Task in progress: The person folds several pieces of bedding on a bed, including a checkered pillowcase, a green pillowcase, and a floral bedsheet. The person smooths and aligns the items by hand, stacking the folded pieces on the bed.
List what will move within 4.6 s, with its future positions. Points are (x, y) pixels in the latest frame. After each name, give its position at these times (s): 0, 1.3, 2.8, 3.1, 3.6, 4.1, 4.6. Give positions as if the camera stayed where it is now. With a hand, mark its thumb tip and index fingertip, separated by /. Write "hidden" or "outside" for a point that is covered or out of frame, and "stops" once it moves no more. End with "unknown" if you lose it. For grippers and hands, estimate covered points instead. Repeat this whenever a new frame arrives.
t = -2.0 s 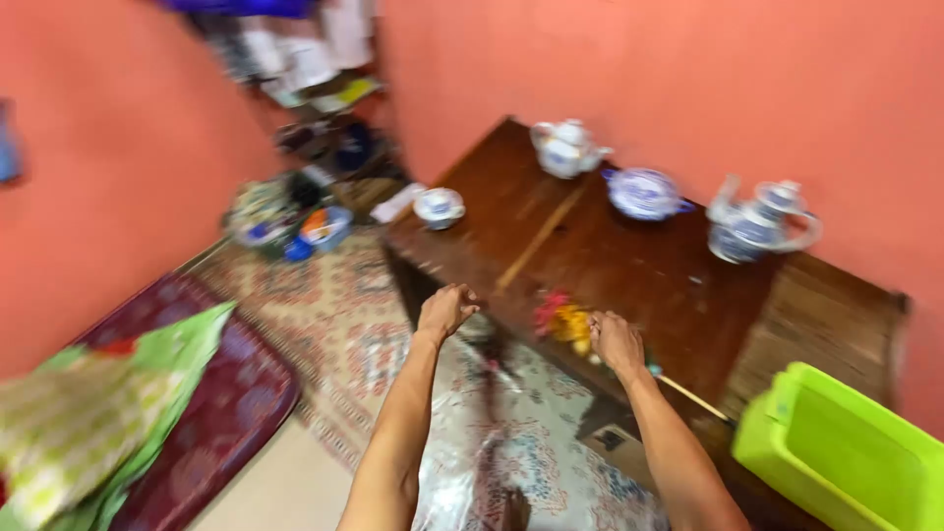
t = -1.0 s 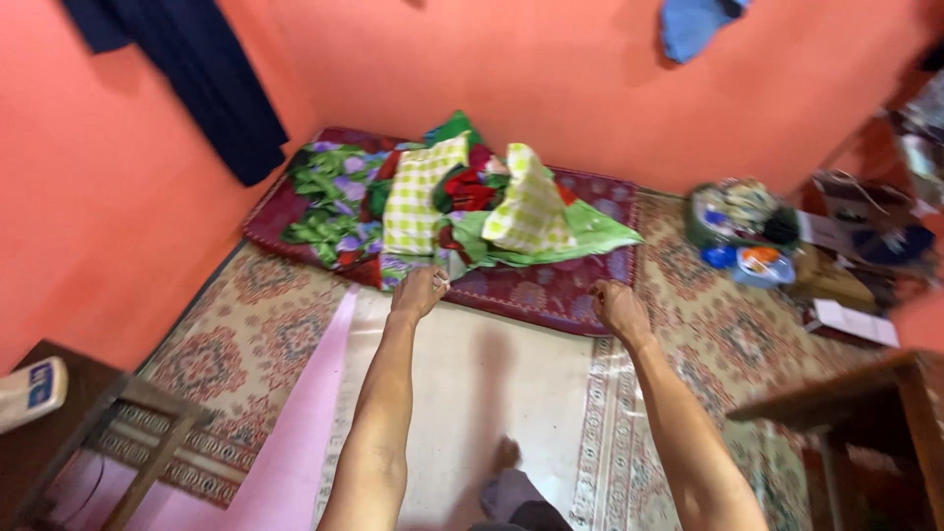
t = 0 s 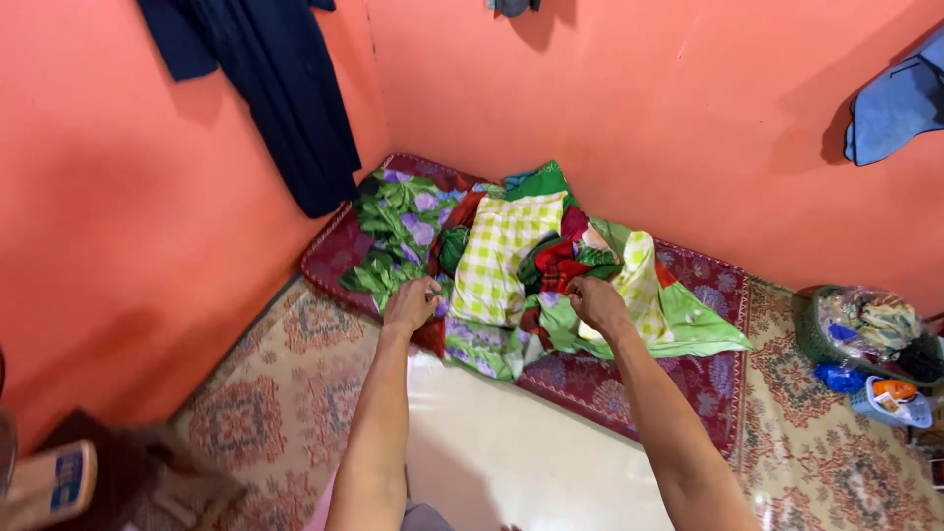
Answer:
red and green plaid cloth: (555, 268) (555, 268) (555, 268) (556, 271) (565, 278) (611, 269) (653, 375)
left hand: (438, 299)/(439, 292) (471, 160)/(475, 158) (540, 241)/(543, 227) (541, 256)/(542, 245) (564, 241)/(569, 237) (621, 199)/(628, 193) (682, 282)/(696, 277)
right hand: (571, 297)/(569, 293) (567, 202)/(566, 203) (568, 264)/(581, 258) (549, 276)/(558, 265) (578, 264)/(575, 260) (623, 231)/(629, 230) (674, 328)/(683, 326)

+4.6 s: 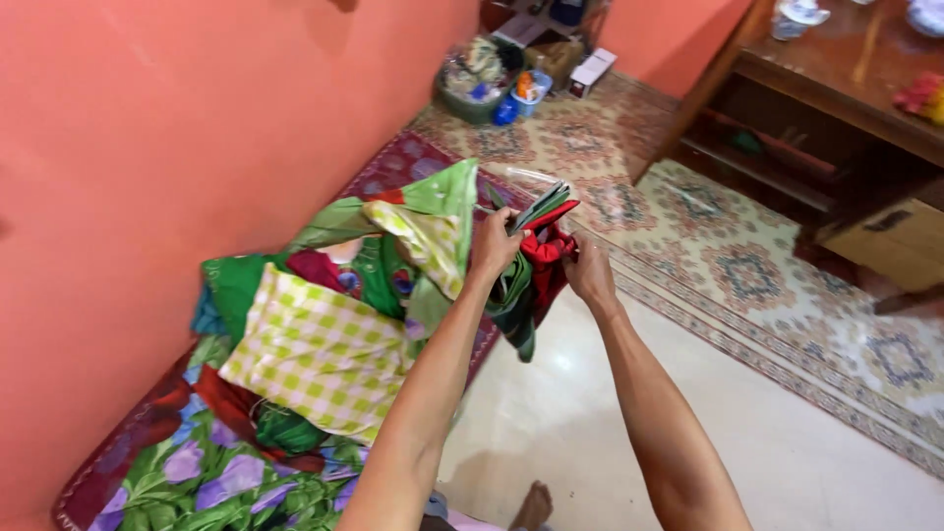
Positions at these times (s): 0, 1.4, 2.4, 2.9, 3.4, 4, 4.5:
red and green plaid cloth: (534, 268) (572, 339) stops
yellow-green checkered pillow: (422, 243) (422, 243) (422, 243) (437, 261) (412, 267) (435, 288) (566, 331)
left hand: (528, 232)/(523, 216) (465, 301)/(451, 283) (417, 286)/(406, 268) (418, 228)/(400, 220) (394, 264)/(359, 250) (409, 295)/(387, 280) (534, 313)/(522, 291)
right hand: (568, 257)/(567, 249) (547, 294)/(547, 280) (469, 297)/(471, 280) (451, 268)/(452, 266) (437, 267)/(453, 272) (479, 277)/(482, 274) (623, 326)/(623, 322)

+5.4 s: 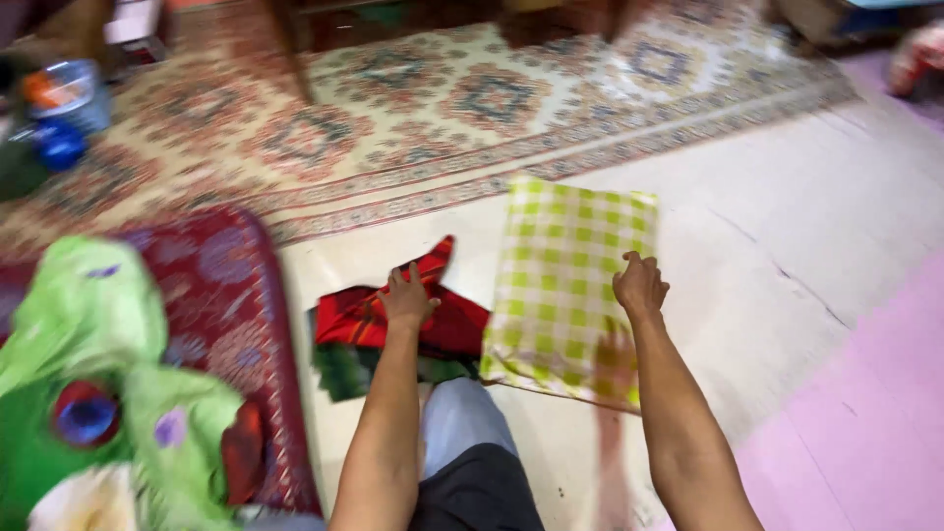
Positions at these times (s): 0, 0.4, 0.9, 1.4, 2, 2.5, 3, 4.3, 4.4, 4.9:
yellow-green checkered pillow: outside outside outside outside outside (289, 266) (629, 307) hidden hidden hidden
left hand: (440, 302)/(412, 265) (187, 440)/(129, 430) outside outside outside (239, 278)/(175, 257) (524, 220)/(514, 171) outside outside outside
right hand: (620, 275)/(625, 259) (350, 294)/(345, 275) outside outside outside (398, 203)/(404, 164) (715, 199)/(735, 170) (32, 528)/outside outside outside

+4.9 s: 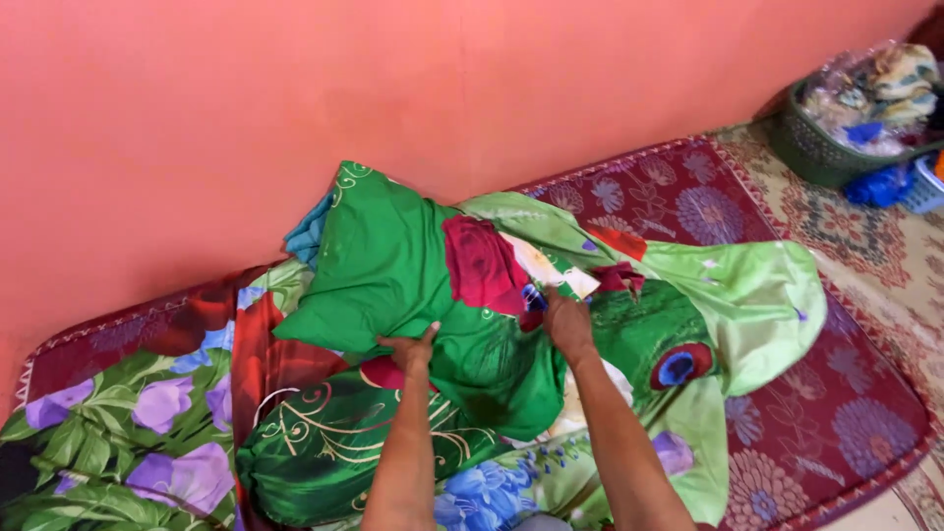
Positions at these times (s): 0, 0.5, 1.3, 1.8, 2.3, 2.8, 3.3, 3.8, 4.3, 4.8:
green pillow with red flower: (420, 295) (512, 296) hidden outside hidden hidden hidden hidden hidden hidden
green floral bolster: (443, 435) (443, 435) (443, 435) (443, 435) (443, 435) (443, 435) (473, 379) (493, 412) outside outside
left hand: (434, 325)/(376, 337) (478, 307)/(459, 295) outside outside outside (465, 385)/(459, 351) (436, 398)/(417, 340) (433, 399)/(422, 362) (591, 409)/(613, 387) outside
right hand: (546, 310)/(547, 288) (669, 327)/(662, 323) unknown

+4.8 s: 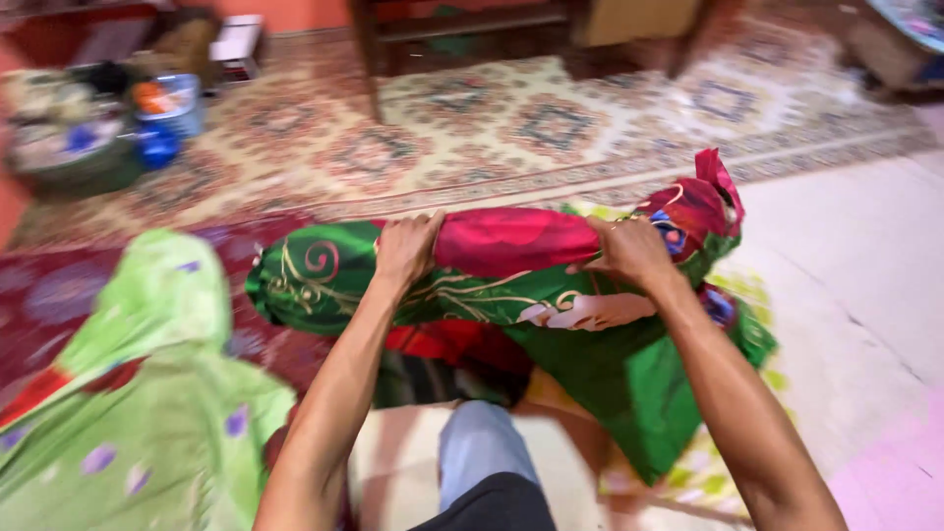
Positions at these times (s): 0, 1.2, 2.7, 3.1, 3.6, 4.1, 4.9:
green floral bolster: (509, 268) (413, 275) stops
folded teal blanket: outside outside outside (120, 419) (540, 209) (626, 265) hidden
left hand: (429, 245)/(443, 216) (364, 357)/(348, 328) outside (180, 443)/(138, 456) (490, 221)/(471, 186) (577, 315)/(574, 274) outside
right hand: (579, 277)/(588, 233) (485, 271)/(492, 238) outside (177, 365)/(134, 371) (576, 216)/(591, 166) (680, 318)/(694, 271) (333, 406)/(318, 392)

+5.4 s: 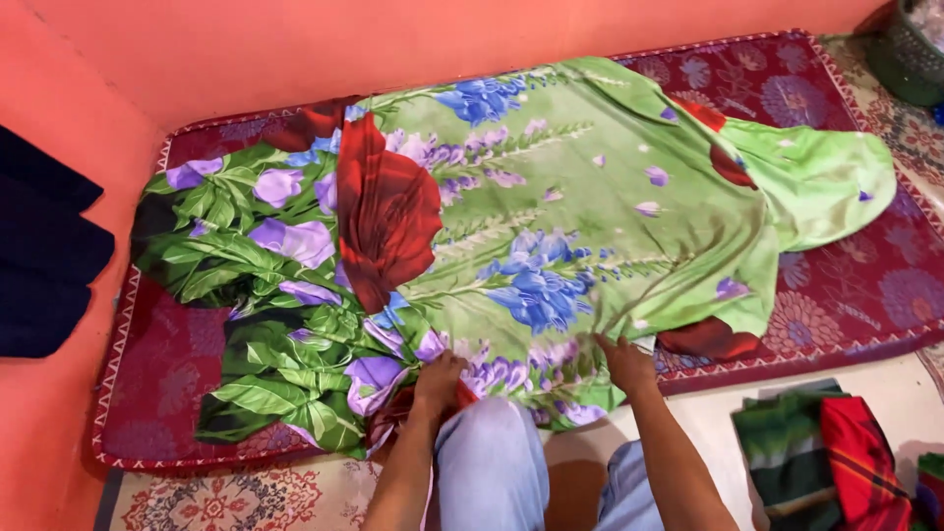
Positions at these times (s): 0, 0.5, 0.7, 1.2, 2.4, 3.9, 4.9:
light green floral bedsheet: (487, 236) (487, 236) (466, 260) (455, 199) (493, 209) (500, 260) (527, 193)
maroon floral mattress: (494, 251) (494, 251) (494, 251) (494, 251) (494, 251) (486, 244) (529, 206)
left hand: (458, 391)/(466, 365) (394, 362)/(401, 361) (382, 368)/(349, 342) (291, 296)/(298, 303) (368, 337)/(363, 328) (464, 397)/(460, 390) (344, 243)/(340, 246)
right hand: (615, 364)/(595, 336) (618, 383)/(605, 355) (622, 380)/(610, 374) (589, 273)/(593, 251) (650, 261)/(643, 243) (651, 366)/(642, 347) (770, 222)/(768, 210)

